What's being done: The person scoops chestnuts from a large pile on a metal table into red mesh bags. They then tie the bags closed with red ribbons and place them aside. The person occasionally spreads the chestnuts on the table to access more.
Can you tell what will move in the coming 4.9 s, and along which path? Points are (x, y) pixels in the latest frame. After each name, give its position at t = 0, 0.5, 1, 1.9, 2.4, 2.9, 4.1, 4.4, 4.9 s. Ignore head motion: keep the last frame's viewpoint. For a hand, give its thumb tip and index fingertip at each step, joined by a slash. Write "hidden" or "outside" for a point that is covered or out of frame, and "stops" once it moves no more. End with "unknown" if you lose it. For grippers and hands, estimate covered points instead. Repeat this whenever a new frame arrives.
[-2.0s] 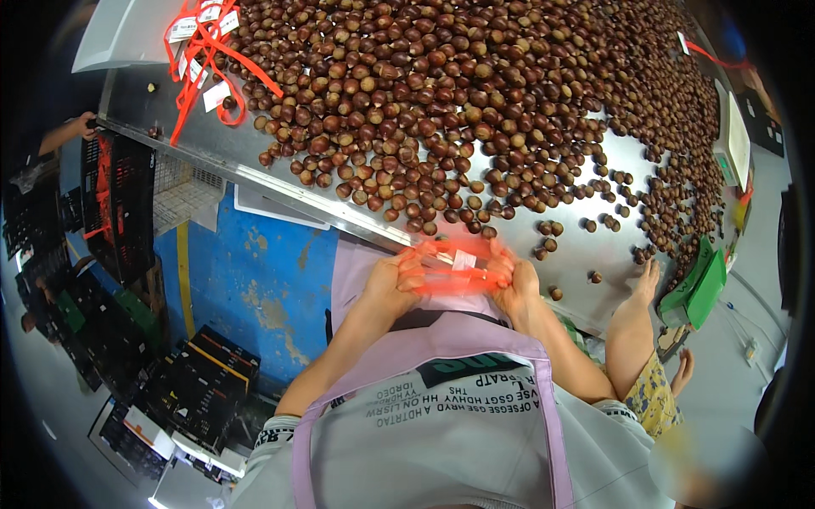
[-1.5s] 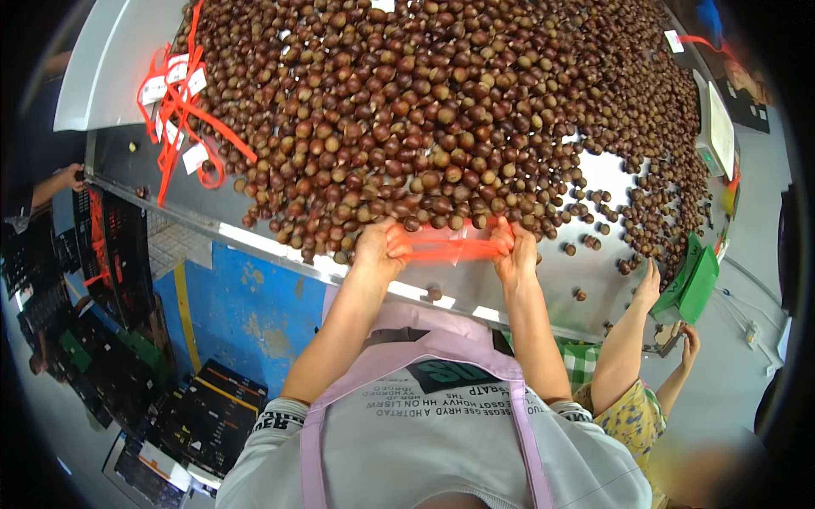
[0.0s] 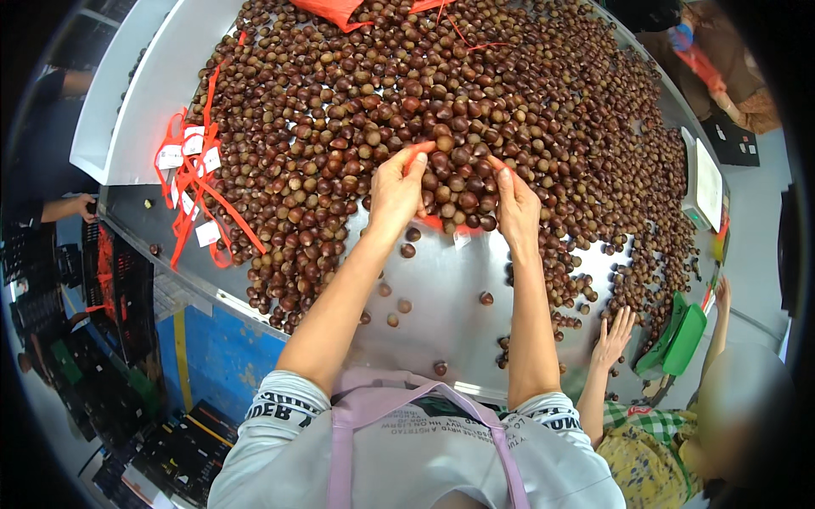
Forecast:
red mesh bag with white tag: (456, 191) (513, 297) (541, 379) (526, 364) (517, 356) (514, 353) (538, 344) (639, 339) (631, 361)
left hand: (423, 159)/(431, 153) (519, 245)/(525, 240) (531, 353)/(542, 349) (545, 422)/(554, 412) (537, 436)/(543, 428) (537, 422)/(537, 416) (501, 393)/(513, 379) (384, 334)/(392, 327) (247, 211)/(240, 212)
right hand: (503, 169)/(494, 160) (483, 266)/(488, 227) (579, 347)/(567, 341) (524, 365)/(526, 366) (521, 350)/(530, 341) (520, 339)/(522, 334) (601, 349)/(592, 355) (665, 344)/(665, 345) (556, 303)/(554, 294)

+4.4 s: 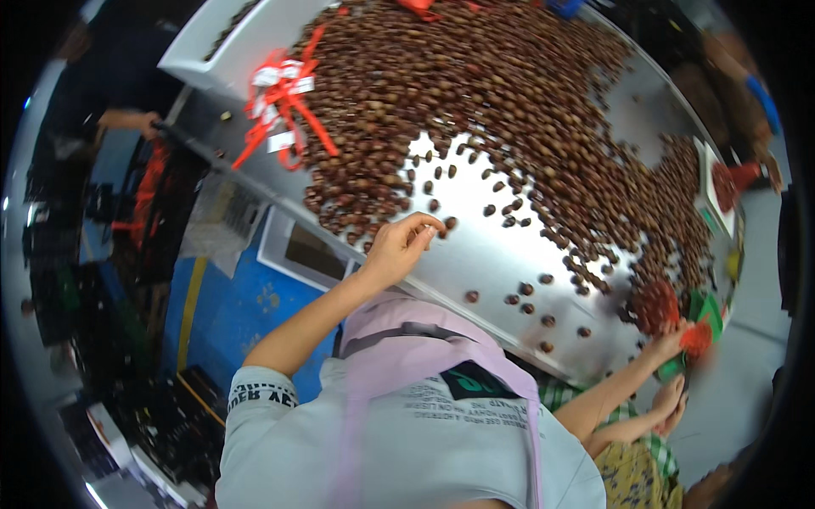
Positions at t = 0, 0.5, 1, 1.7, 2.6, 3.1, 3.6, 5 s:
red mesh bag with white tag: hidden (306, 118) (386, 121) (403, 159) (411, 159) (410, 157) (386, 176) (395, 174)
left hand: (428, 230)/(435, 228) (318, 136)/(310, 138) (409, 196)/(410, 195) (433, 244)/(427, 235) (332, 95)/(329, 85) (374, 155)/(377, 158) (414, 208)/(422, 219) (411, 236)/(417, 240)
right hand: (685, 318)/(685, 320) (581, 247)/(579, 242) (422, 231)/(422, 215) (444, 228)/(439, 238) (451, 223)/(450, 215) (420, 230)/(433, 209) (419, 254)/(418, 256) (459, 172)/(458, 184)

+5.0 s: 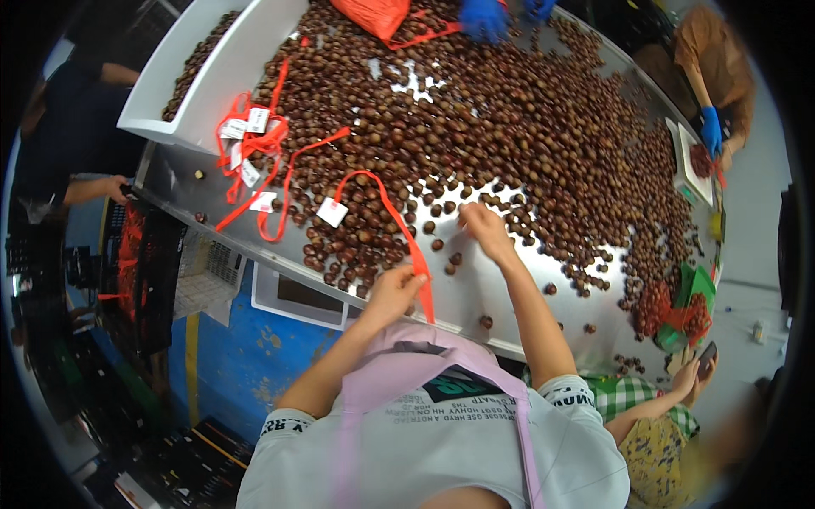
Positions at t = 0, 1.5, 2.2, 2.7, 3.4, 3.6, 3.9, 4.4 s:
red mesh bag with white tag: (396, 216) (419, 230) (440, 259) (478, 270) (472, 290) (468, 288) (460, 277) (462, 283)
left hand: (423, 276)/(427, 278) (428, 263)/(435, 269) (408, 245)/(431, 250) (437, 204)/(432, 199) (376, 53)/(370, 51) (235, 12)/(227, 7) (245, 68)/(229, 61) (346, 178)/(309, 141)
right hand: (461, 207)/(460, 217) (445, 264)/(443, 272) (488, 238)/(482, 247) (498, 243)/(487, 245) (490, 270)/(480, 274) (489, 268)/(478, 273) (486, 256)/(473, 262) (490, 259)/(479, 268)

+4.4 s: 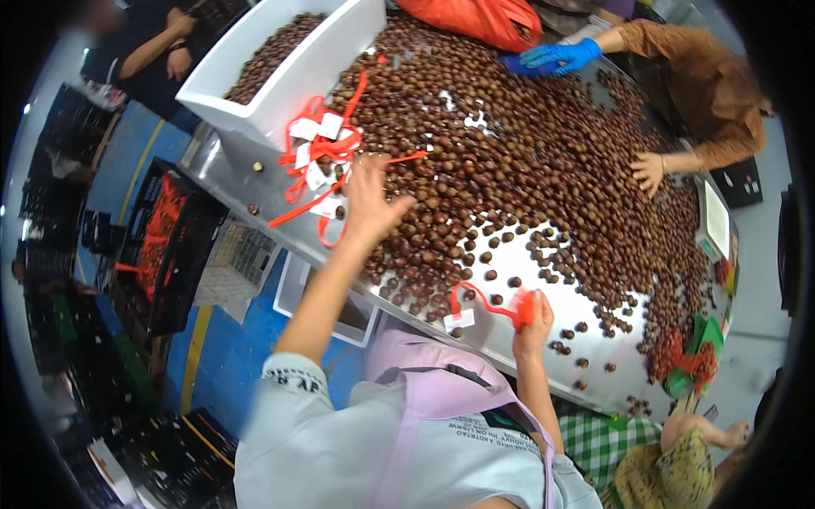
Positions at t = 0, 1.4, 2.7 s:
red mesh bag with white tag: (509, 310) (536, 324) (511, 310)
red mesh bag with white tag: (334, 242) (334, 242) (702, 118)
left hand: (412, 200)/(383, 159) (460, 104)/(462, 92) (673, 114)/(665, 124)
right hand: (537, 291)/(526, 298) (565, 308)/(553, 312) (534, 295)/(522, 299)

